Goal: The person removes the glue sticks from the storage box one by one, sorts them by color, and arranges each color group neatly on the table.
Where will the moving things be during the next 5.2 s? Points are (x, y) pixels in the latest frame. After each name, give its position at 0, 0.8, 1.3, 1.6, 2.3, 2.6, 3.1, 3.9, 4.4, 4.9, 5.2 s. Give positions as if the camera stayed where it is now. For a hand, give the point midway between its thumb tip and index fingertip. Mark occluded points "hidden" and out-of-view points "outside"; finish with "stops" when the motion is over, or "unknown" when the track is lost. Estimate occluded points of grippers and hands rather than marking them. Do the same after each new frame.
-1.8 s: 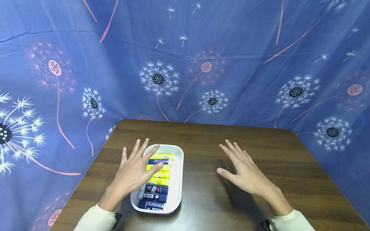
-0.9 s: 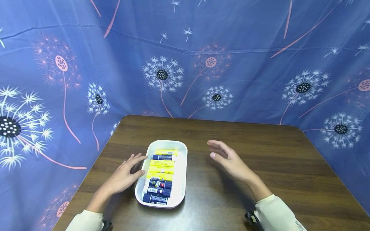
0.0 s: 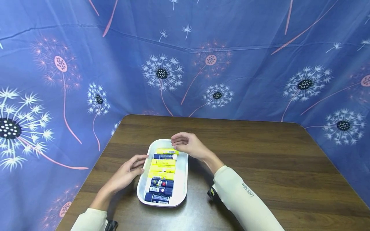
yellow glue stick: (167, 151) (164, 151) (163, 152) (164, 152) (199, 136) (206, 146) (205, 147) (202, 145) stops
right hand: (176, 144) (168, 150) (167, 154) (168, 152) (201, 134) (209, 144) (208, 145) (192, 132) (165, 154) (166, 158) (165, 159)

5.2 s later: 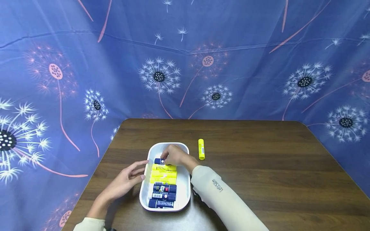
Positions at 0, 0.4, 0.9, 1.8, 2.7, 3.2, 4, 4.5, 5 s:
navy blue glue stick: (162, 161) (163, 154) (197, 156) (203, 179) (198, 180) stops
yellow glue stick: (164, 167) (164, 167) (164, 167) (164, 167) (164, 167) (164, 167) (163, 167) (162, 168) (164, 159)
right hand: (164, 163) (165, 154) (200, 152) (206, 176) (202, 145) (167, 156) (164, 169) (163, 168) (163, 157)

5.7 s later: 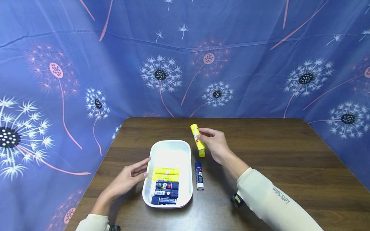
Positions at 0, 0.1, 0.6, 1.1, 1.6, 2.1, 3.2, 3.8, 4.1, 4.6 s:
yellow glue stick: (197, 137) (204, 135) (215, 145) (216, 147) (216, 147) hidden (213, 146) stops
yellow glue stick: (166, 171) (166, 171) (166, 171) (166, 171) (166, 171) (166, 171) (165, 171) (165, 170) (173, 147) (218, 133)
right hand: (201, 133) (207, 132) (220, 142) (221, 144) (222, 140) (194, 132) (165, 172) (163, 170) (172, 145) (221, 128)

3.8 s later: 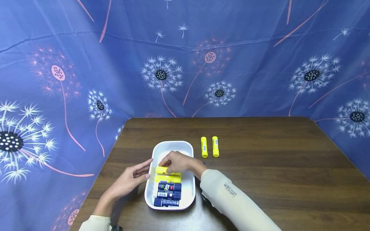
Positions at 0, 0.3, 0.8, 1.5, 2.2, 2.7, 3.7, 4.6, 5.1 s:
yellow glue stick: (167, 171) (174, 148) (219, 133) (229, 147) (227, 146) (218, 146) stops
yellow glue stick: (168, 179) (168, 179) (168, 179) (168, 179) (168, 179) (168, 179) (168, 179) (166, 179) (170, 162)
right hand: (165, 171) (173, 145) (223, 128) (234, 143) (234, 140) (215, 127) (167, 167) (164, 181) (168, 162)

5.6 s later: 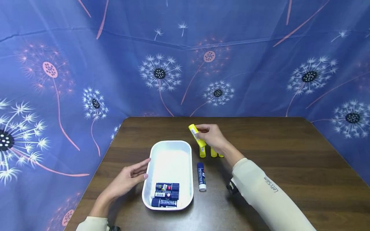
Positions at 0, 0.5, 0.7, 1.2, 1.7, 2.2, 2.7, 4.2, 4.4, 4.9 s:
yellow glue stick: (197, 135) (229, 137) (234, 142) (234, 146) stops
navy blue glue stick: (166, 187) (166, 187) (166, 187) (166, 187) (166, 187) (166, 187) (166, 187) (166, 187) (165, 188) (166, 172)
right hand: (199, 131) (234, 132) (239, 138) (238, 142) (241, 134) (221, 122) (181, 152) (164, 190) (163, 190) (165, 173)

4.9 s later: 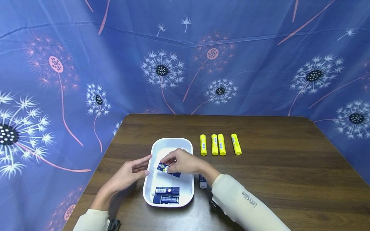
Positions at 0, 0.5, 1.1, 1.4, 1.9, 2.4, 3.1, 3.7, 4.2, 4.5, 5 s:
navy blue glue stick: (168, 169) (201, 158) (222, 173) (220, 175) (220, 176) (213, 173) stops
navy blue glue stick: (166, 191) (166, 191) (166, 191) (166, 191) (166, 191) (166, 191) (166, 191) (166, 191) (167, 192) (167, 192) (168, 177)
right hand: (166, 170) (204, 155) (228, 170) (226, 171) (225, 172) (225, 150) (171, 166) (164, 188) (165, 194) (164, 195) (166, 178)

